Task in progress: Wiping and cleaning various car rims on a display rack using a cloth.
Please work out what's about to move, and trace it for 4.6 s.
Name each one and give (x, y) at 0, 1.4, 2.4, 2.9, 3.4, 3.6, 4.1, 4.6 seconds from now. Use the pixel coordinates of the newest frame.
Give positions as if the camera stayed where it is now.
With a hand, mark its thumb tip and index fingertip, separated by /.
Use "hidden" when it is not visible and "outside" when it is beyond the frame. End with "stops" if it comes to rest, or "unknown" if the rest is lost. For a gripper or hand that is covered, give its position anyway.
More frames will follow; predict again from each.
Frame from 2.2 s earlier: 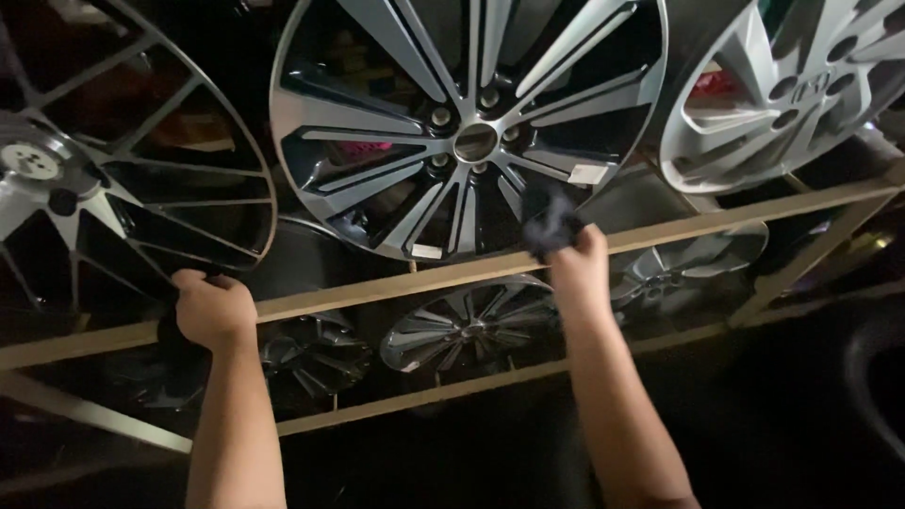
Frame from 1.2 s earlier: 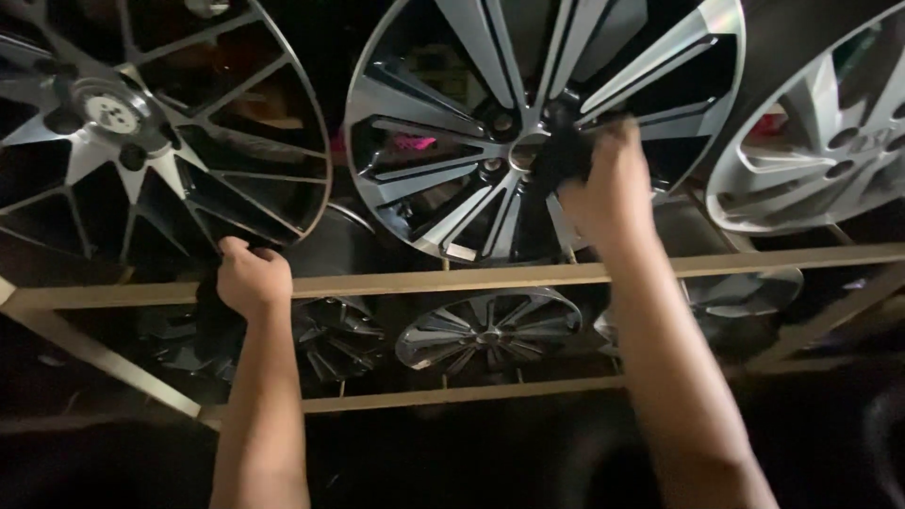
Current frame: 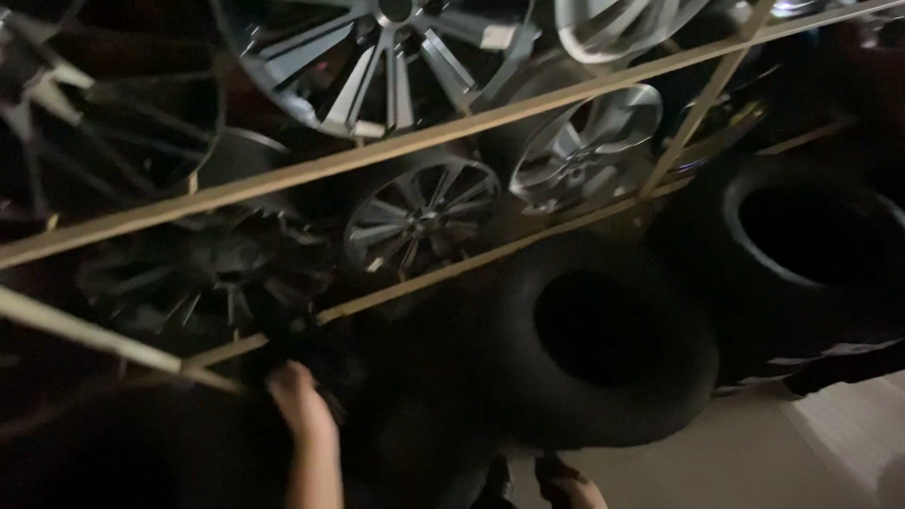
small dark cloth: (553, 472) (615, 501) hidden hidden hidden (681, 230) (717, 84) (653, 78)
large dark cloth: (304, 361) outside (520, 319) (581, 186) (580, 189) (584, 188) (582, 193) (579, 194)
left hand: (289, 360)/(274, 363) outside/(466, 508) (519, 288)/(499, 275) (577, 138)/(566, 119) (582, 126)/(558, 119) (591, 122)/(572, 121) (589, 117)/(581, 116) (588, 119)/(584, 113)
right hand: (572, 471)/(553, 468) (619, 496)/(606, 477) unknown

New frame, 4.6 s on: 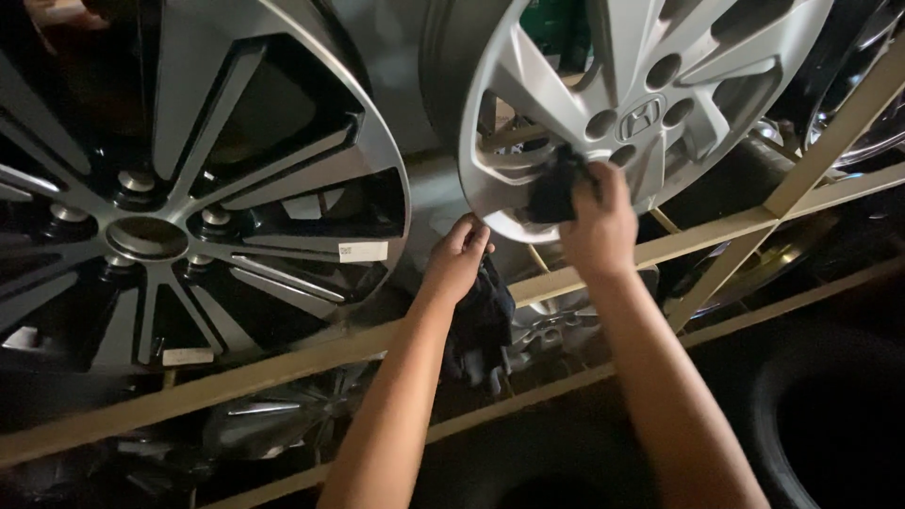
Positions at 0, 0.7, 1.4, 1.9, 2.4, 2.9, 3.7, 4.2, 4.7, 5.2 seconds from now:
small dark cloth: (557, 187) (602, 131) (595, 130) (584, 111) (577, 122) (580, 132) (595, 115) (619, 104) (613, 102) (637, 158)
large dark cloth: (481, 322) (507, 324) (490, 316) (485, 309) (480, 316) (481, 314) (484, 308) (491, 310) (493, 306) (488, 313)
left hand: (487, 229)/(488, 219) (504, 229)/(502, 232) (492, 220)/(491, 225) (488, 214)/(487, 212) (476, 217)/(484, 216) (481, 216)/(483, 213) (485, 214)/(489, 218) (492, 211)/(495, 198) (493, 209)/(498, 207) (495, 215)/(502, 216)
right hand: (579, 209)/(582, 173) (606, 145)/(621, 137) (621, 142)/(611, 111) (592, 119)/(576, 109) (600, 156)/(603, 133) (581, 153)/(603, 126) (623, 164)/(628, 125) (597, 132)/(590, 119) (652, 144)/(647, 123) (646, 177)/(635, 155)

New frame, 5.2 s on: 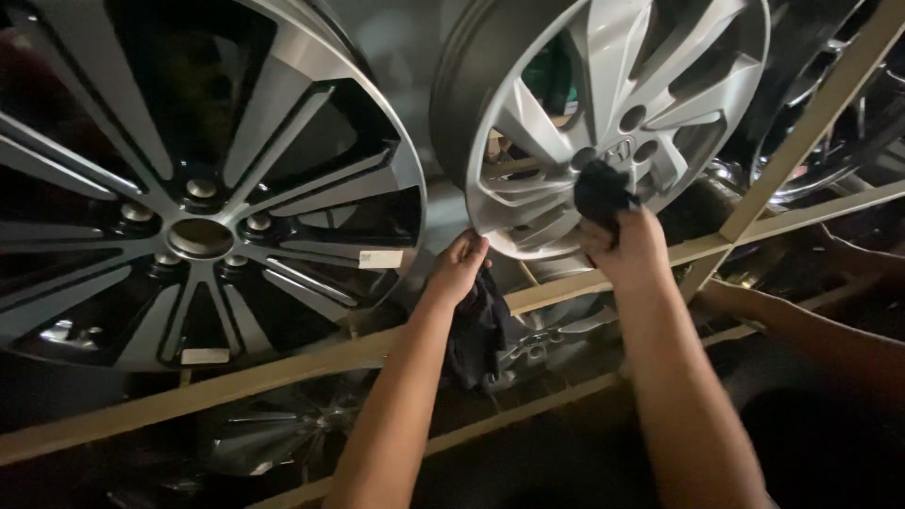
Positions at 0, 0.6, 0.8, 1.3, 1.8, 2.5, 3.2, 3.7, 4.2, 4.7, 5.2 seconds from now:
small dark cloth: (604, 192) (603, 216) (598, 206) (590, 197) (597, 199) (559, 229) (583, 252) (516, 253) (518, 251) (506, 242) (486, 256)
left hand: (486, 239)/(491, 242) (483, 242)/(487, 239) (481, 245)/(484, 238) (478, 243)/(483, 241) (475, 237)/(478, 230) (481, 246)/(480, 239) (491, 251)/(488, 242) (478, 241)/(479, 241) (469, 239)/(471, 241) (461, 232)/(469, 235) (451, 228)/(460, 228)
right hand: (612, 208)/(602, 190) (603, 240)/(612, 223) (611, 233)/(612, 213) (595, 199)/(586, 197) (611, 230)/(616, 217) (571, 249)/(573, 224) (568, 255)/(576, 241) (526, 253)/(513, 245) (523, 278)/(526, 266) (504, 280)/(504, 262) (493, 272)/(503, 254)

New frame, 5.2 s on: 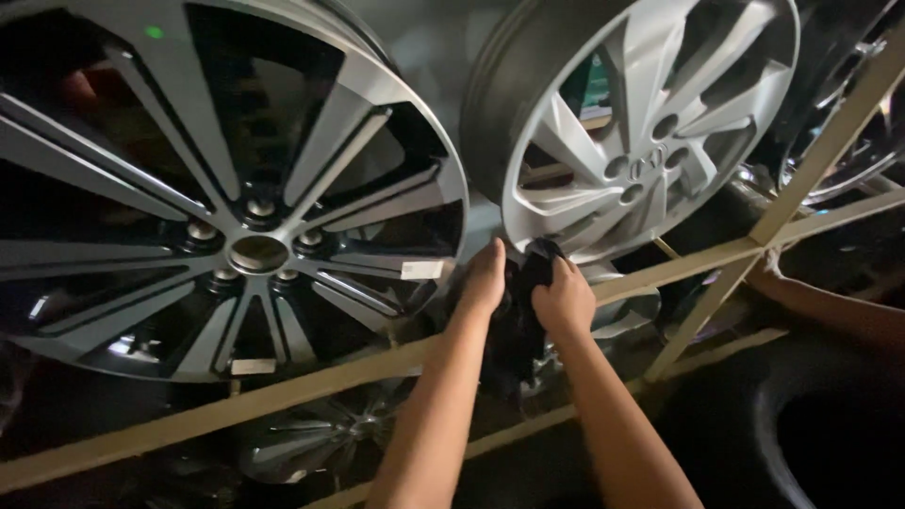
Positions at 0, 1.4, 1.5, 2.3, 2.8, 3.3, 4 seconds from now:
small dark cloth: (539, 266) (553, 249) (556, 249) (545, 250) (554, 245) (622, 221) (537, 199)
large dark cloth: (509, 332) (515, 313) (516, 314) (525, 325) (525, 322) (521, 330) (510, 327)
left hand: (499, 240)/(502, 241) (495, 238)/(495, 246) (499, 234)/(499, 241) (503, 246)/(491, 254) stops
right hand: (547, 280)/(554, 263) (556, 277)/(562, 271) (558, 279)/(563, 273) (559, 264)/(558, 260) (571, 271)/(571, 264) (635, 237)/(622, 210) (552, 220)/(551, 204)

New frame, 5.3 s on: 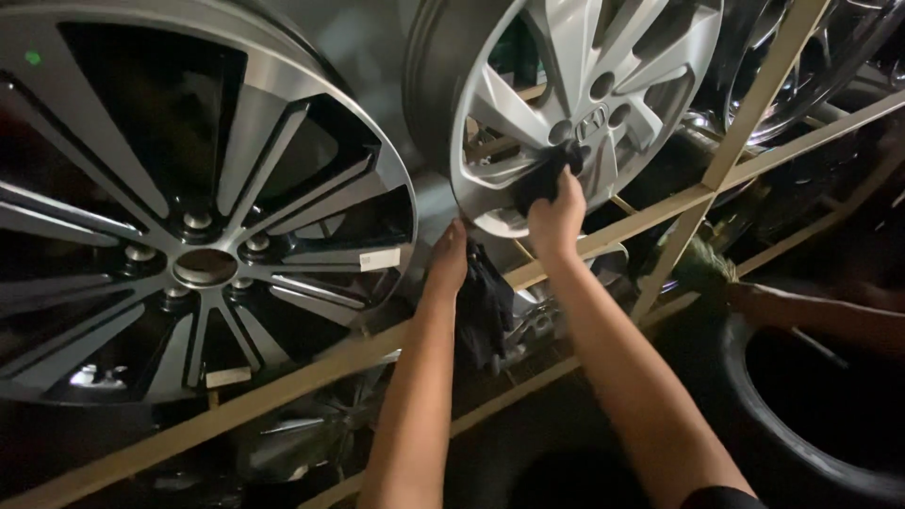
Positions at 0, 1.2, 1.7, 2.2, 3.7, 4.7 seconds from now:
small dark cloth: (546, 177) (524, 114) (483, 104) (646, 61) (678, 24) (612, 176)
left hand: (455, 218)/(458, 217) (474, 225)/(460, 215) (477, 230)/(461, 220) (479, 230)/(468, 220) (482, 233)/(477, 231) (481, 233)/(471, 227)
right hand: (545, 199)/(554, 160) (533, 126)/(526, 103) (497, 120)/(498, 78) (657, 89)/(647, 46) (687, 58)/(687, 4) (612, 196)/(614, 191)

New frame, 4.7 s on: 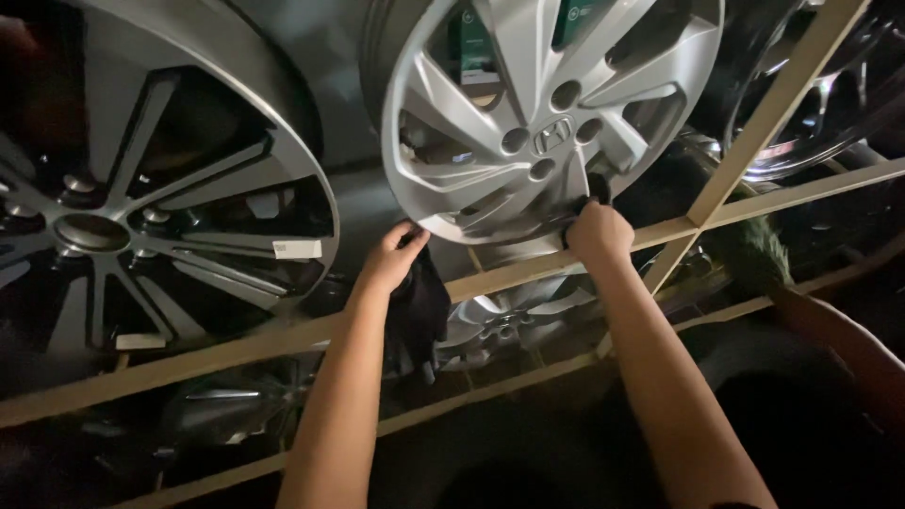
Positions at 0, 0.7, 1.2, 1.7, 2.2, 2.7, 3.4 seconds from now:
small dark cloth: (590, 202) (513, 233) (473, 283) outside outside outside outside
large dark cloth: (419, 311) (433, 305) (430, 314) outside outside outside outside
left hand: (425, 232)/(422, 223) (439, 229)/(427, 219) (434, 240)/(418, 226) outside outside outside outside
right hand: (583, 224)/(590, 219) (515, 227)/(529, 240) (465, 292)/(477, 299) outside/(466, 495) outside outside outside

